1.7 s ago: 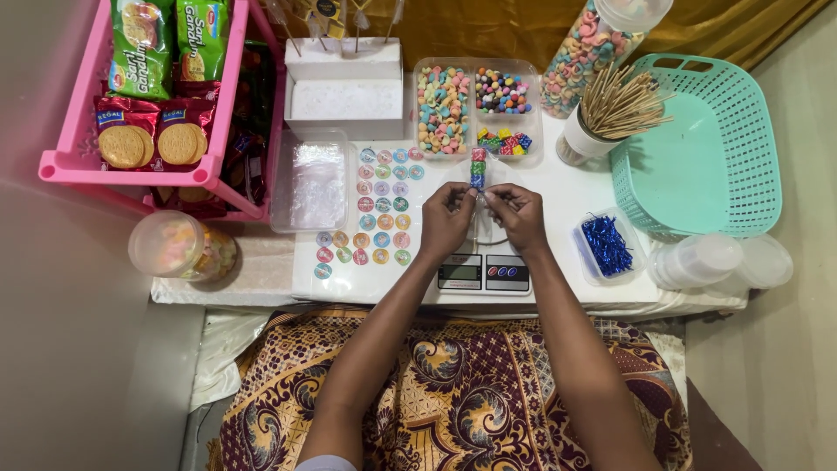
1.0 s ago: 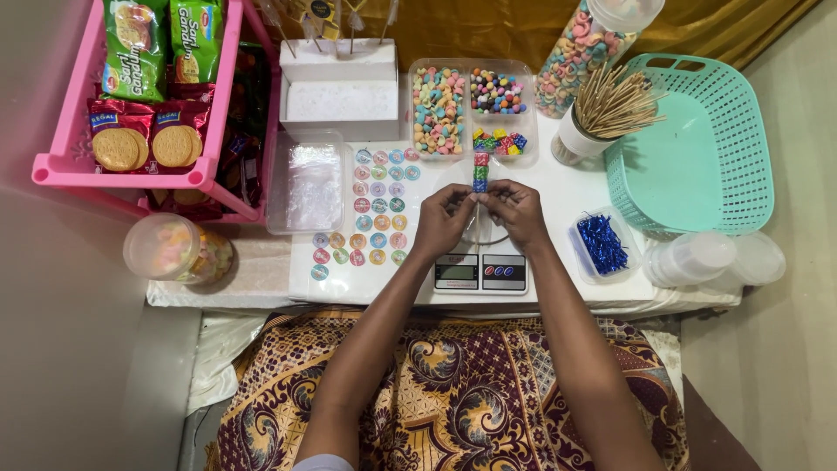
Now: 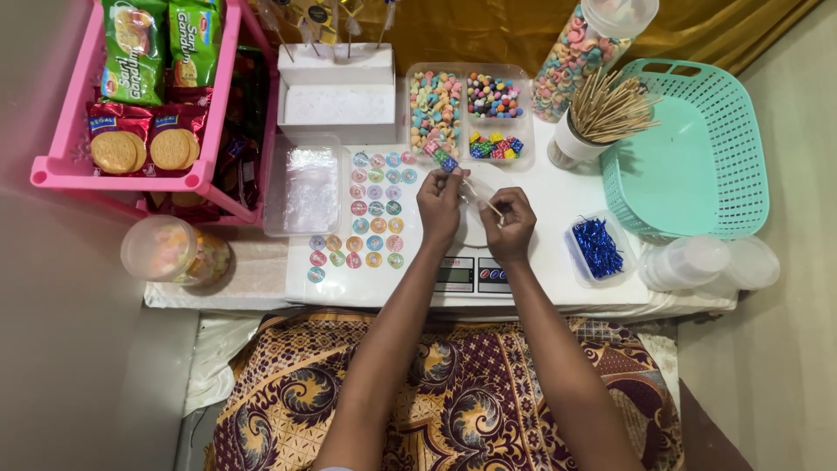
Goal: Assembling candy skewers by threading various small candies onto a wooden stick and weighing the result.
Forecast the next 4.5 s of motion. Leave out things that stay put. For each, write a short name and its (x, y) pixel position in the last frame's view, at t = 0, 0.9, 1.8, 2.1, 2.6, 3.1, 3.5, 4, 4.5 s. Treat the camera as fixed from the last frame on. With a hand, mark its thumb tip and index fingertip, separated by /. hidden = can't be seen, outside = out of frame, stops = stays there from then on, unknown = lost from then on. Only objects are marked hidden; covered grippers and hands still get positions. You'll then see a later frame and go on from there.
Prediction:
plastic-wrapped dice candy skewer: (460, 175) (471, 180) (469, 175) (467, 174) (467, 175) (463, 178) (474, 182) (466, 177) (485, 199)
left hand: (459, 171)/(460, 174) (472, 178)/(474, 183) (468, 172)/(475, 184) (468, 170)/(474, 176) (468, 171)/(470, 177) (463, 174)/(468, 186) (480, 182)/(477, 190) (467, 172)/(473, 178) (491, 207)/(485, 212)
right hand: (480, 201)/(490, 205) (476, 197)/(481, 188) (478, 203)/(473, 206) (477, 204)/(472, 207) (474, 198)/(472, 183) (460, 204)/(469, 181) (476, 197)/(487, 184) (492, 202)/(487, 209) (525, 194)/(508, 182)

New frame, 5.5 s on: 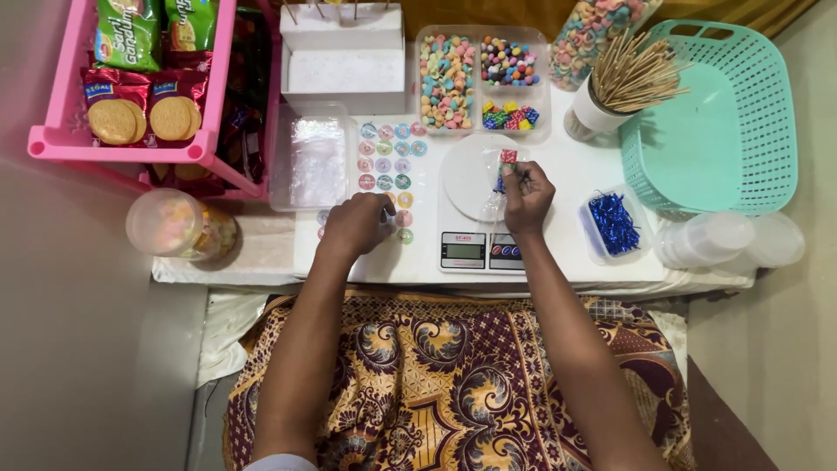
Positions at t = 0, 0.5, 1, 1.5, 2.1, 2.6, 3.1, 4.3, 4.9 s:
round green sticker: (405, 235) (405, 235) (405, 235) (408, 237) (457, 191) (508, 162) (506, 165) stops
left hand: (385, 232)/(390, 218) (393, 242)/(399, 229) (397, 242)/(398, 233) (397, 235)/(396, 233) (446, 197)/(447, 185) (499, 174)/(496, 169) (499, 173)/(492, 165) (501, 174)/(486, 148) (504, 170)/(497, 160)
right hand: (504, 166)/(503, 175) (504, 167)/(503, 176) (505, 166)/(504, 176) (505, 166)/(504, 176) (512, 163)/(504, 164) (510, 167)/(509, 153) stops

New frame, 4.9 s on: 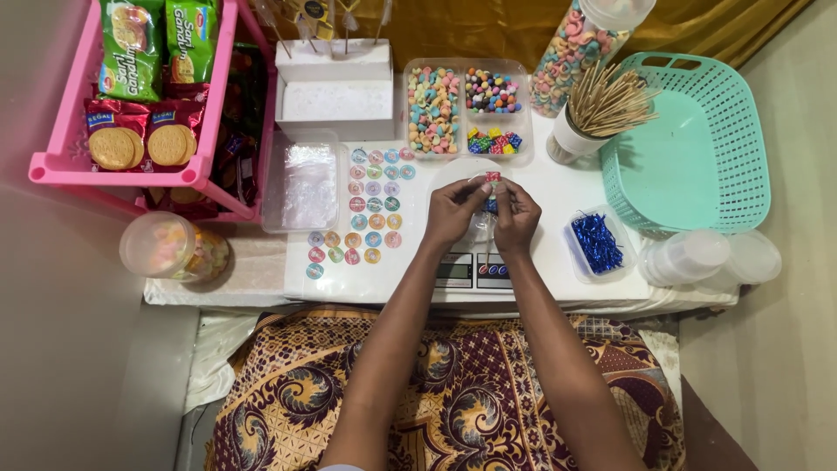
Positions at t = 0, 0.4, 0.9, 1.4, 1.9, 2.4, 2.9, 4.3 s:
left hand: (492, 190)/(486, 180) (491, 189)/(485, 180) (485, 186)/(481, 181) (487, 188)/(483, 177) (492, 199)/(484, 180) (485, 192)/(480, 180) (488, 197)/(482, 181) (496, 210)/(490, 195)
right hand: (497, 187)/(496, 178) (504, 185)/(493, 181) (498, 187)/(489, 182) (499, 186)/(493, 177) (502, 186)/(498, 180) (491, 190)/(491, 173) (498, 186)/(497, 178) (539, 186)/(526, 164)

